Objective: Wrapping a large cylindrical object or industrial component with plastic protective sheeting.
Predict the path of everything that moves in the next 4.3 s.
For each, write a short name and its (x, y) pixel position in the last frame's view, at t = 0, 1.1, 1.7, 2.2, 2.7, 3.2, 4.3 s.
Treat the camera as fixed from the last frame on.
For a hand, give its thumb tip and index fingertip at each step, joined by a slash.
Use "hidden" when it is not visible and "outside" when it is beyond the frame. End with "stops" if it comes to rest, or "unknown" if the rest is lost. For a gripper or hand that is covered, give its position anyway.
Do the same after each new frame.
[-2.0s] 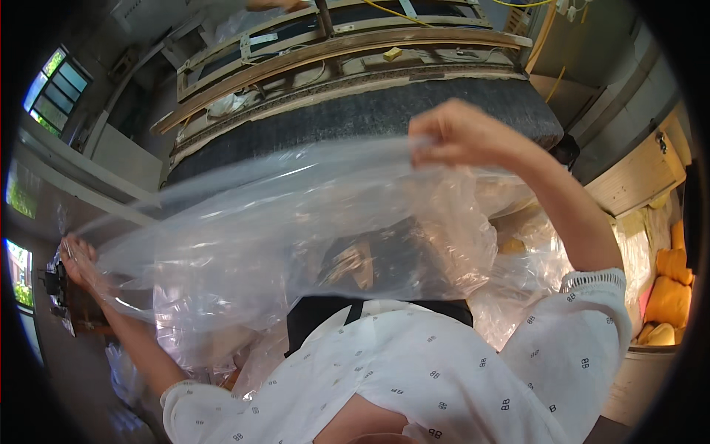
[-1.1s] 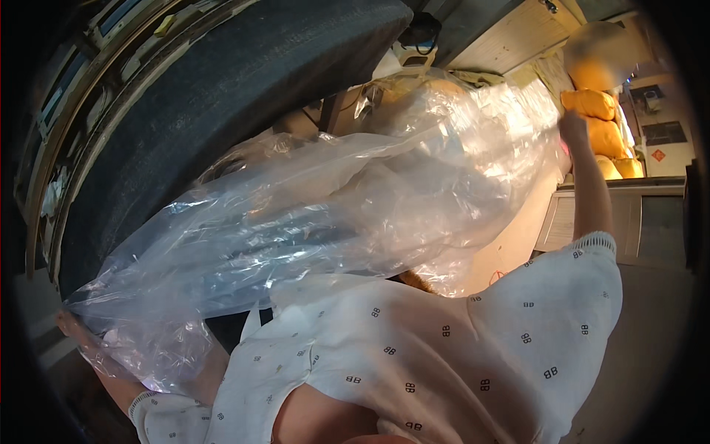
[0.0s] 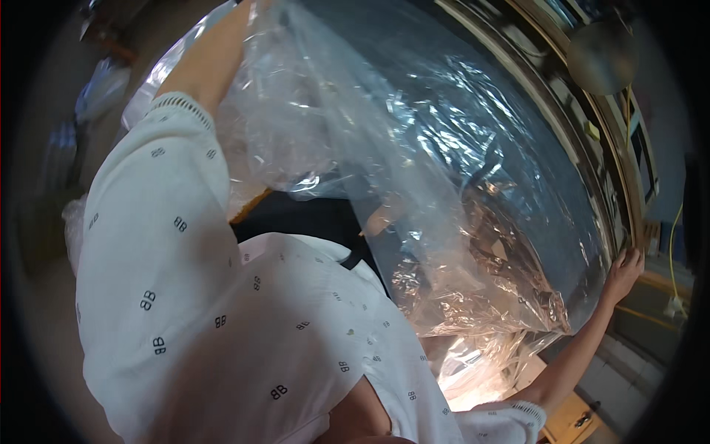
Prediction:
large clear plastic sheet: (405, 183) (364, 96) (442, 108) (462, 208) (467, 266) (449, 213) (436, 196)
right hand: (622, 253)/(625, 252) (361, 242)/(392, 180) (443, 241)/(466, 236) unknown

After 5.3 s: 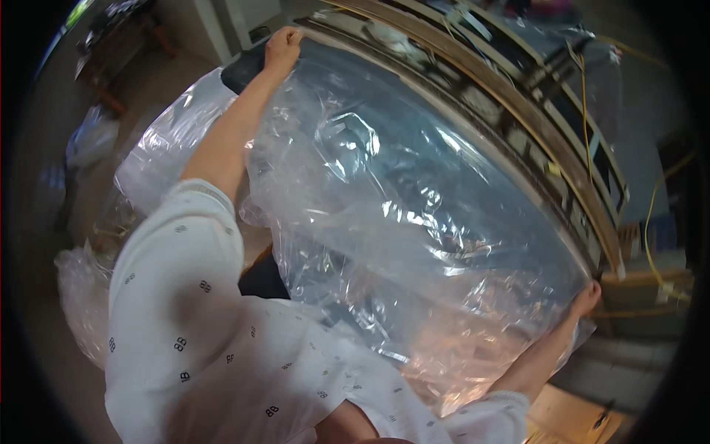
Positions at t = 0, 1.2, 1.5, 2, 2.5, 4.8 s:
large clear plastic sheet: (399, 216) (388, 183) (400, 195) (381, 173) (363, 170) (474, 324)
left hand: (292, 29)/(290, 27) (280, 17)/(284, 21) (311, 17)/(309, 30) (252, 27)/(259, 34) (211, 40)/(218, 43) (259, 48)/(259, 43)
right hand: (596, 277)/(599, 276) (607, 267)/(602, 262) (600, 269)/(597, 269) (587, 296)/(584, 295) (582, 294)/(579, 296) (618, 388)/(627, 386)

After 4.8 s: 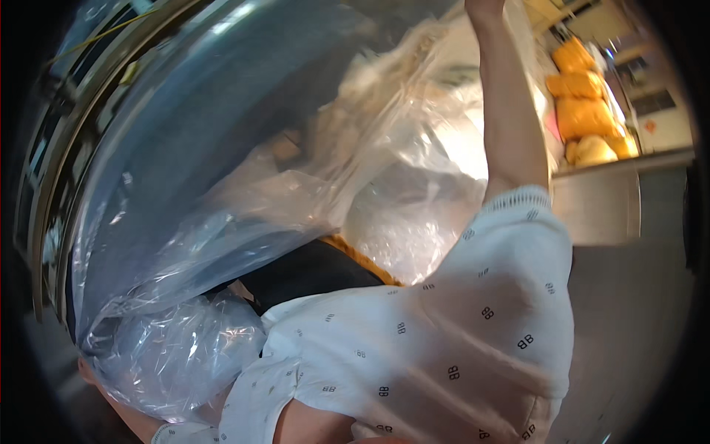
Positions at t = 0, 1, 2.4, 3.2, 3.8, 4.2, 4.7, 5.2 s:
large clear plastic sheet: (272, 178) (187, 286) (155, 300) (191, 256) (212, 220) (197, 222) (203, 239) (171, 232)
left hand: (83, 344)/(80, 343) (65, 337)/(68, 341) (63, 308)/(65, 307) (72, 347)/(74, 349) (83, 366)/(83, 369) (84, 377)/(84, 377) (118, 431)/(114, 424) (67, 343)/(67, 341)
right hand: outside (220, 178)/(221, 185) (563, 44)/(534, 23) outside (310, 38)/(312, 26) (270, 24)/(274, 26) (257, 24)/(258, 21) outside

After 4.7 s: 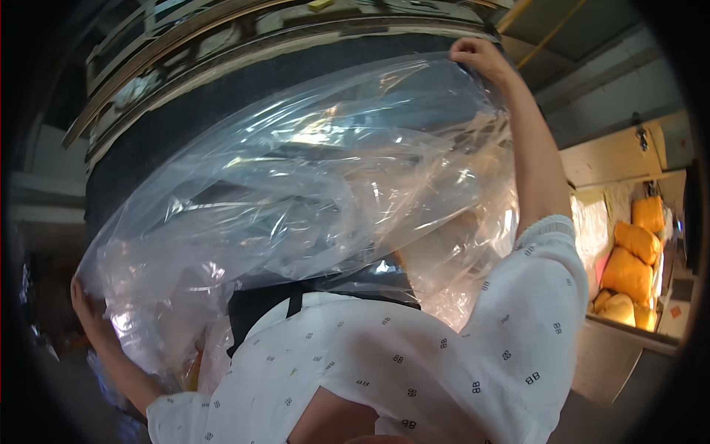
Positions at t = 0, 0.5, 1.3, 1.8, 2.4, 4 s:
large clear plastic sheet: (311, 194) (279, 166) (294, 147) (295, 148) (268, 222) (384, 263)
left hand: (76, 280)/(77, 271) (89, 177)/(90, 175) (93, 153)/(94, 155) (84, 165)/(89, 165) (53, 262)/(48, 270) (111, 159)/(111, 158)
right hand: (456, 53)/(457, 50) (494, 40)/(495, 38) (487, 31)/(500, 36) (496, 27)/(494, 33) (386, 102)/(392, 106) (573, 295)/(574, 295)

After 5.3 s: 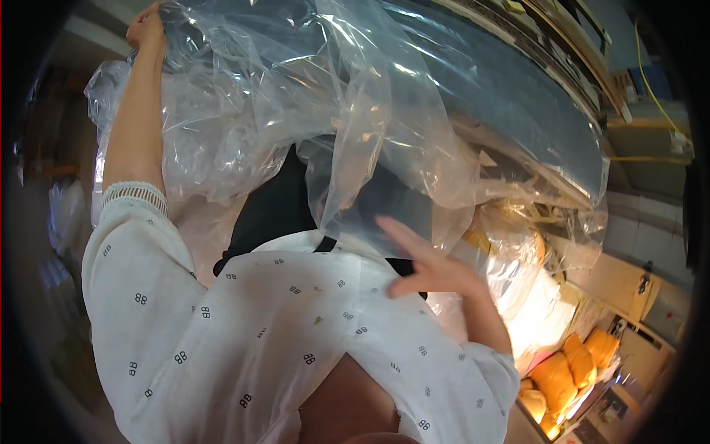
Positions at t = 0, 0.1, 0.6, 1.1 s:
large clear plastic sheet: (355, 111) (365, 114) (399, 120) (382, 126)
left hand: (156, 5)/(152, 11) (158, 5)/(154, 11) (182, 15)/(179, 16) (153, 41)/(155, 38)
right hand: (386, 275)/(381, 228) (373, 257)/(367, 220) (603, 180)/(602, 180) (548, 109)/(559, 92)

